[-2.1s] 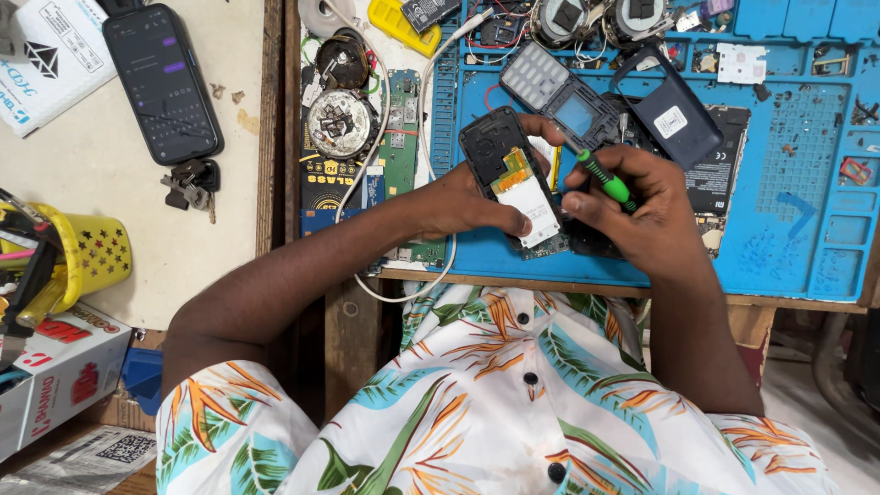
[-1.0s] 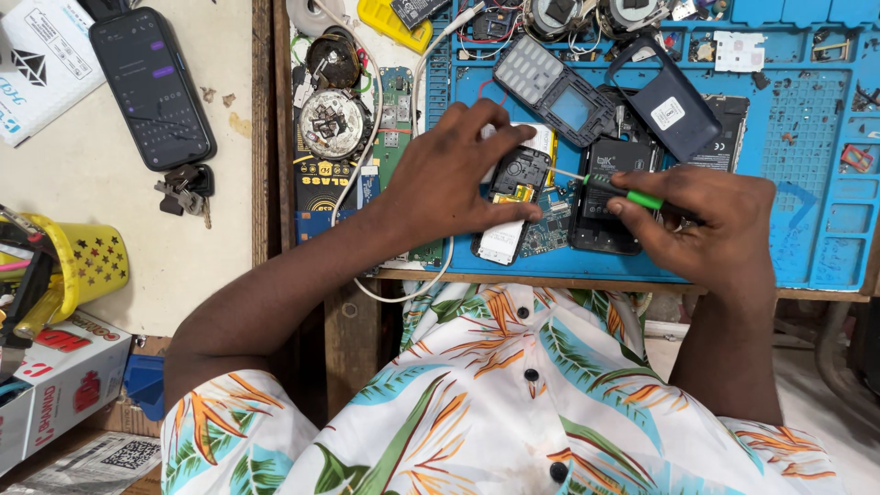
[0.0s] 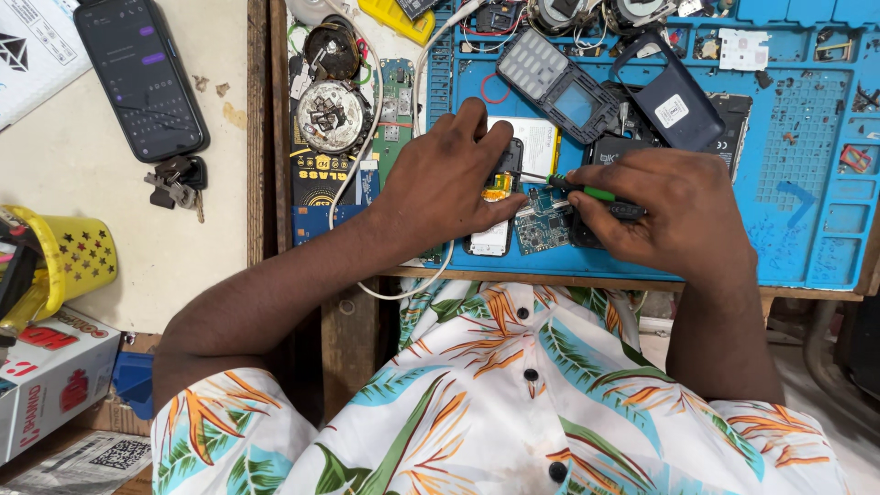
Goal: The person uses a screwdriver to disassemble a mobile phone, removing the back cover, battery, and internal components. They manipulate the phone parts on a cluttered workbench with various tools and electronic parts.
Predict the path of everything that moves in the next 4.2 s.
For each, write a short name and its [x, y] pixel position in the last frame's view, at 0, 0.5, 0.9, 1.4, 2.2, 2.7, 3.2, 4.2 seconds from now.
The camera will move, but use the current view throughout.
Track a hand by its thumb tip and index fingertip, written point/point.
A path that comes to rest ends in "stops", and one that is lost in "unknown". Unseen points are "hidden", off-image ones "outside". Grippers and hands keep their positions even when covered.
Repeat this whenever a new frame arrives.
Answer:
green-handled screwdriver: [577, 187] [576, 183] [554, 177] [531, 165] [578, 181] [565, 175] [563, 175] [546, 150]
right hand: [578, 197]/[573, 182] [581, 200]/[577, 178] [577, 200]/[574, 188] [570, 187]/[557, 176] [580, 197]/[578, 170] [581, 187]/[577, 165] [582, 199]/[575, 172] [580, 176]/[571, 161]

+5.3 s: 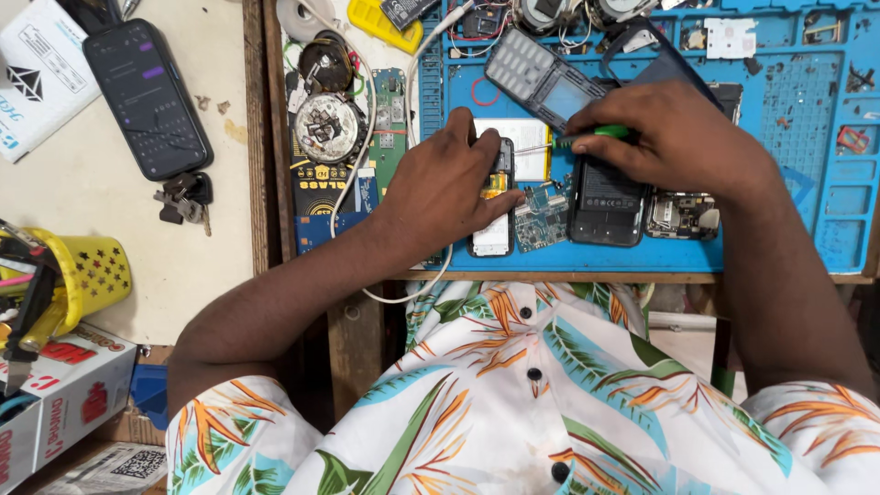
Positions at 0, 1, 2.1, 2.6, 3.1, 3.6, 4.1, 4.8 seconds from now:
green-handled screwdriver: [591, 136] [542, 138] hidden [590, 149] [543, 151] [538, 160] [546, 159] [557, 157]
right hand: [574, 153]/[570, 129] [575, 135]/[546, 126] [543, 168]/[530, 142] [605, 177]/[563, 156] [589, 181]/[559, 159] [589, 182]/[566, 161] [545, 171]/[536, 164] [591, 179]/[565, 158]

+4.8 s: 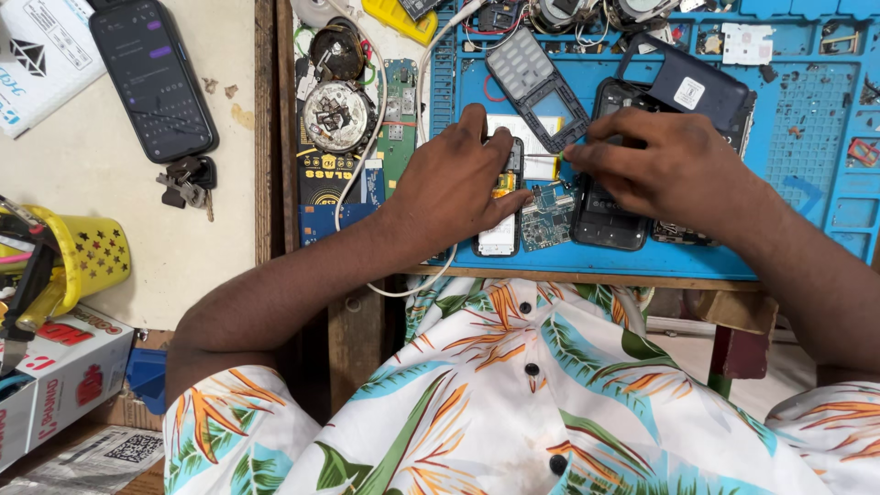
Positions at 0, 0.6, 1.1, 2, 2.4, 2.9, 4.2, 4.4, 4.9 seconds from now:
green-handled screwdriver: [565, 154] [564, 158] [563, 160] [575, 178] [572, 185] [571, 183] [597, 185] [602, 175] [638, 144]
opened black phone body with white label: [503, 195] [504, 196] [504, 198] [510, 173] [503, 167] stops
small black plastic inner cover: [514, 157] [516, 157] [518, 162] [519, 161] [520, 161] [521, 157] [541, 192] [541, 192] [545, 206]
left hand: [525, 197]/[493, 153] [525, 201]/[494, 153] [526, 207]/[498, 150] [528, 186]/[546, 135] [518, 171]/[529, 127] [514, 199]/[525, 123] [518, 198]/[528, 134] [517, 196]/[529, 133] [520, 221]/[545, 203]
right hand: [598, 178]/[574, 155] [571, 176]/[569, 149] [575, 177]/[570, 150] [583, 195]/[588, 170] [580, 202]/[582, 179] [573, 200]/[585, 181] [582, 184]/[585, 164] [587, 178]/[595, 154] [627, 172]/[618, 161]

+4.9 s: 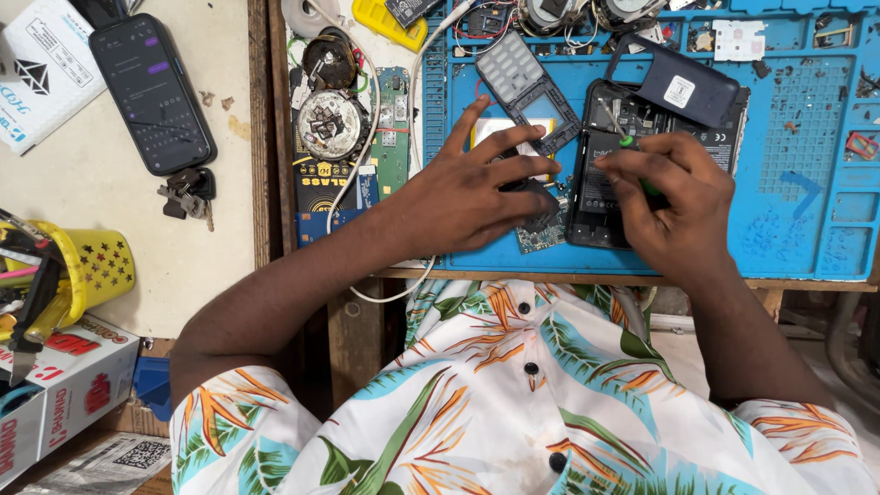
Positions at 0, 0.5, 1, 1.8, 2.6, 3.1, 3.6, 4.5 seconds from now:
green-handled screwdriver: [630, 146] [647, 140] [634, 147] [596, 179] [588, 172] [607, 173] [610, 172] [570, 147]
opened black phone body with white label: [495, 176] [488, 177] [481, 178] [486, 165] [483, 163] [465, 154] [469, 156] [489, 155]
small black plastic inner cover: [540, 209] [530, 219] [528, 235] stops
left hand: [516, 225]/[540, 207] [526, 216]/[519, 187] [479, 216]/[515, 122] [483, 196]/[515, 126] [497, 195]/[495, 131] [477, 132]/[482, 147] [483, 149]/[494, 143] [490, 190]/[503, 134]
right hand: [620, 174]/[611, 163] [616, 167]/[625, 159] [600, 186]/[604, 169] [585, 191]/[579, 164] [587, 189]/[587, 171] [595, 180]/[602, 166] [605, 176]/[611, 164] [588, 167]/[582, 150]

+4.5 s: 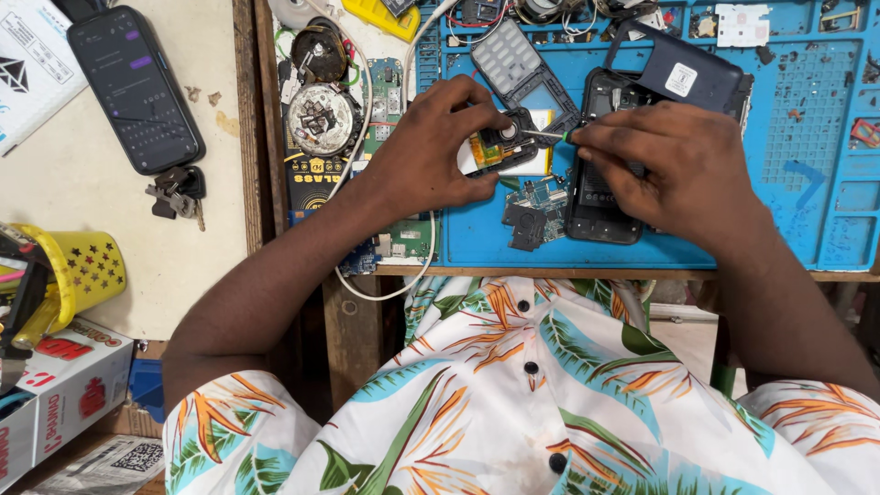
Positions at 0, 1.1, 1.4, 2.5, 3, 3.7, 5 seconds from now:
green-handled screwdriver: [569, 138] [549, 136] [554, 137] [577, 124] [588, 122] [593, 120] [607, 111]
left hand: [488, 183]/[501, 125] [492, 187]/[503, 128] [491, 185]/[498, 129] [489, 189]/[506, 127] [487, 188]/[509, 132] [506, 191]/[515, 130] [506, 147]/[497, 135]
right hand: [587, 158]/[582, 139] [600, 149]/[571, 132] [595, 153]/[575, 138] [578, 137]/[574, 121] [588, 137]/[586, 120] [593, 137]/[586, 114] [609, 123]/[607, 108]

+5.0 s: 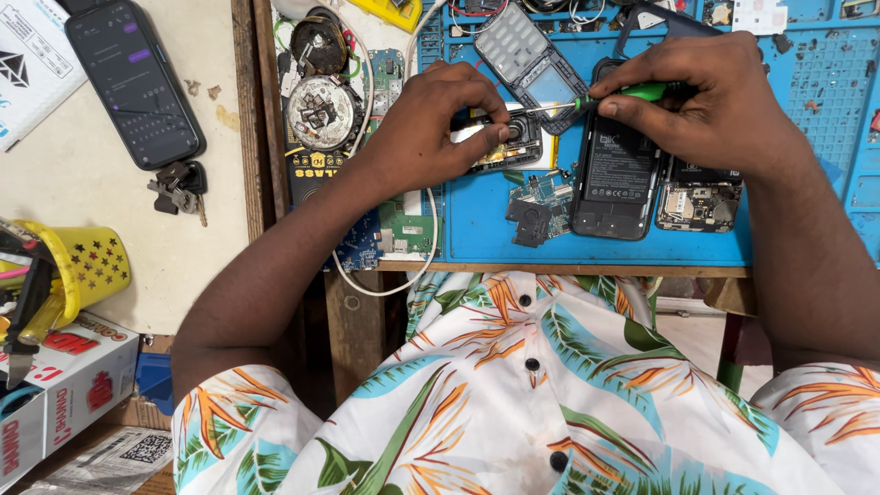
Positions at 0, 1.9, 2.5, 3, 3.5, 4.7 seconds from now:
green-handled screwdriver: [608, 98] [627, 86] [631, 82] [626, 74] [632, 73] [622, 80]
opened black phone body with white label: [488, 144] [466, 160] stops
black smartphone with lit screen: [136, 85] [136, 85] [136, 85] [173, 105] [191, 107] [200, 123]
right hand: [610, 110]/[608, 94] [621, 93]/[625, 76] [622, 90]/[627, 71] [620, 84]/[627, 65] [623, 82]/[630, 64] [611, 89]/[613, 68]

